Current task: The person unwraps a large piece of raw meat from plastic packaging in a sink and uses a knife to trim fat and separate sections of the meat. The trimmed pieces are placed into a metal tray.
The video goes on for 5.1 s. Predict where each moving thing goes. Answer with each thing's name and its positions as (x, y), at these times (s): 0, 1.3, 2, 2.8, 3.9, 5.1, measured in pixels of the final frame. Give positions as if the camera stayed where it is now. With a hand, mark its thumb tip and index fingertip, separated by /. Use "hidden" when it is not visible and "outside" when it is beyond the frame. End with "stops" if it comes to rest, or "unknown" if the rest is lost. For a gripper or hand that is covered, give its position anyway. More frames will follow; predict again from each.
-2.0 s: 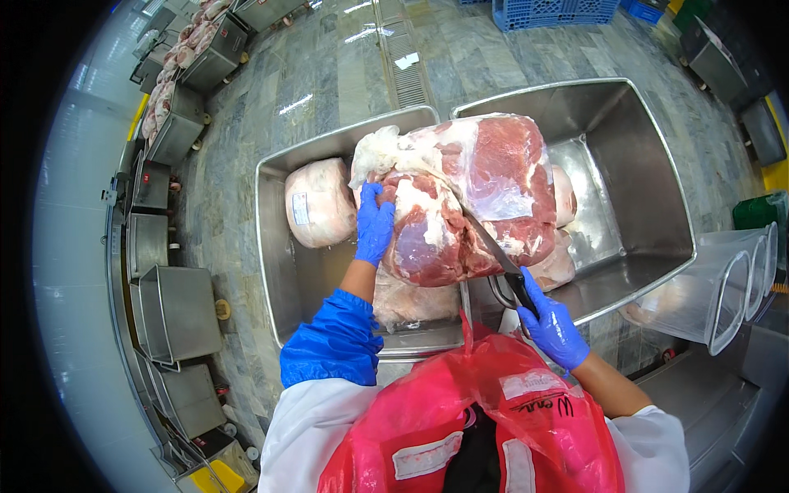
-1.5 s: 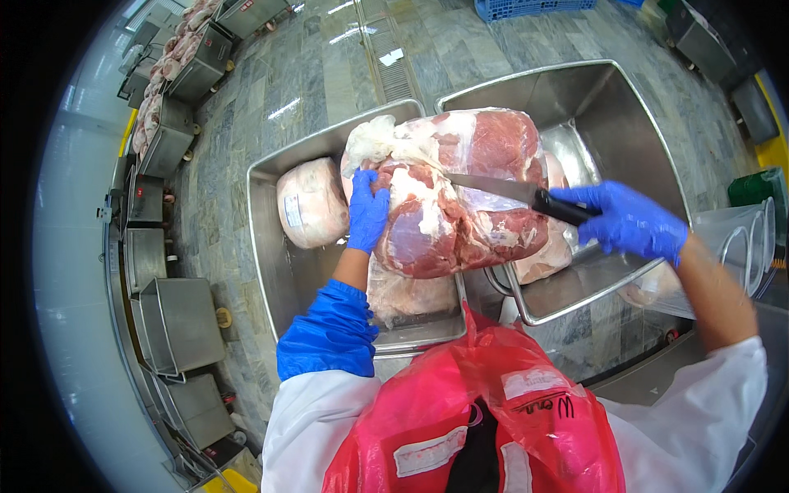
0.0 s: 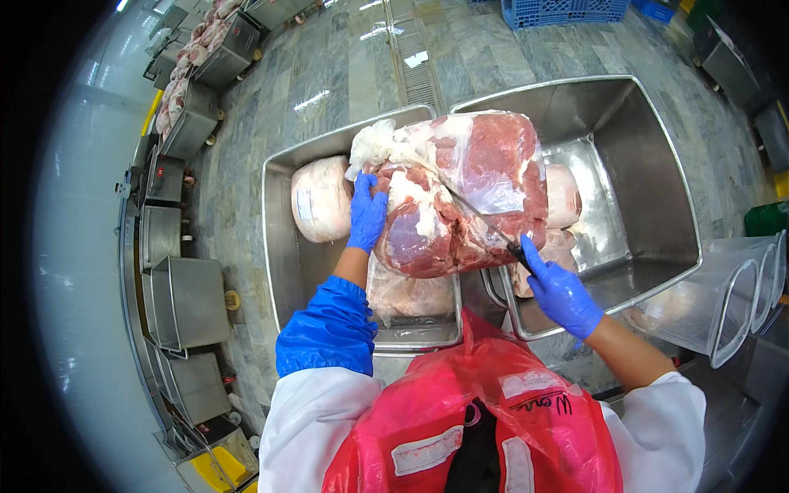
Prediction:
black-handled butcher knife: (503, 238) (498, 182) (503, 233) (509, 215) (511, 123) (461, 132)
left hand: (385, 184)/(377, 182) (387, 186)/(379, 180) (387, 178)/(382, 176) (392, 179)/(384, 175) (388, 184)/(376, 162) (388, 165)/(384, 158)
right hand: (537, 282)/(528, 239) (550, 216)/(530, 180) (535, 280)/(535, 255) (545, 263)/(545, 238) (535, 194)/(539, 175) (443, 181)/(460, 171)

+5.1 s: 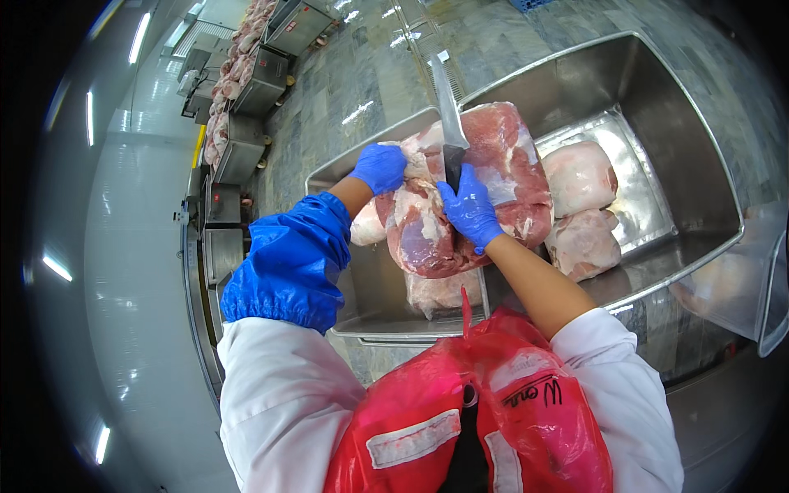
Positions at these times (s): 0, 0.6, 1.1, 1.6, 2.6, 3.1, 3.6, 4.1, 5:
black-handled butcher knife: (452, 133) (454, 136) (460, 132) (475, 110) (538, 123) (534, 168) (527, 154) (501, 135) (508, 138)
left hand: (398, 173)/(395, 167) (421, 177)/(416, 173) (436, 178)/(428, 186) (442, 200)/(437, 189) (423, 175)/(425, 164) (433, 172)/(433, 164) (445, 178)/(443, 176) (447, 174)/(447, 173) (426, 163)/(429, 168)
right hand: (442, 181)/(460, 169) (434, 182)/(455, 171) (436, 177)/(453, 167) (459, 152)/(474, 145) (522, 164)/(542, 152) (518, 213)/(536, 197) (509, 200)/(530, 181) (473, 177)/(515, 147) (477, 181)/(513, 158)

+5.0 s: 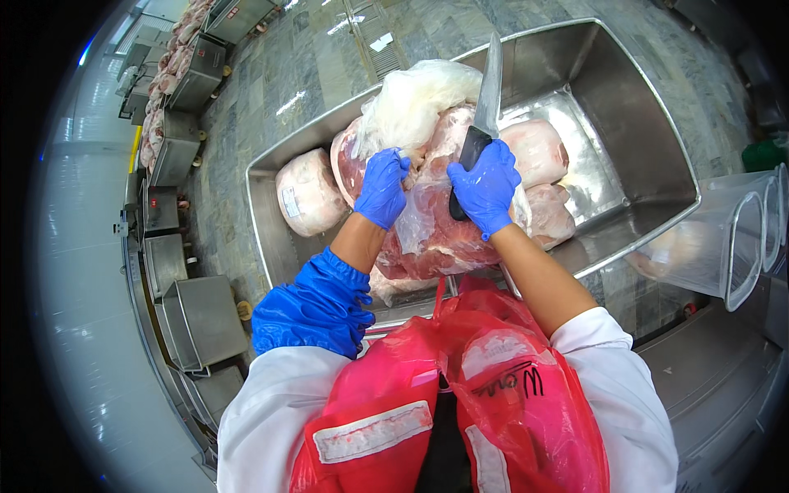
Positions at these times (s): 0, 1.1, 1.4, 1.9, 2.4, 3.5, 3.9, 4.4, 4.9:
black-handled butcher knife: (485, 123) (515, 115) (516, 111) (518, 107) (537, 129) (535, 131) (565, 144) (544, 152) (562, 159)
left hand: (397, 149)/(402, 155) (387, 196)/(372, 176) (402, 249)/(376, 246) (376, 231)/(360, 217) (372, 203)/(354, 188) (399, 193)/(372, 179) stops
right hand: (453, 167)/(489, 143) (585, 98)/(544, 81) (578, 88)/(539, 73) (571, 84)/(532, 76) (587, 122)/(566, 109) (582, 129)/(561, 115) (623, 156)/(592, 131) (594, 161)/(571, 139) (638, 170)/(590, 140)

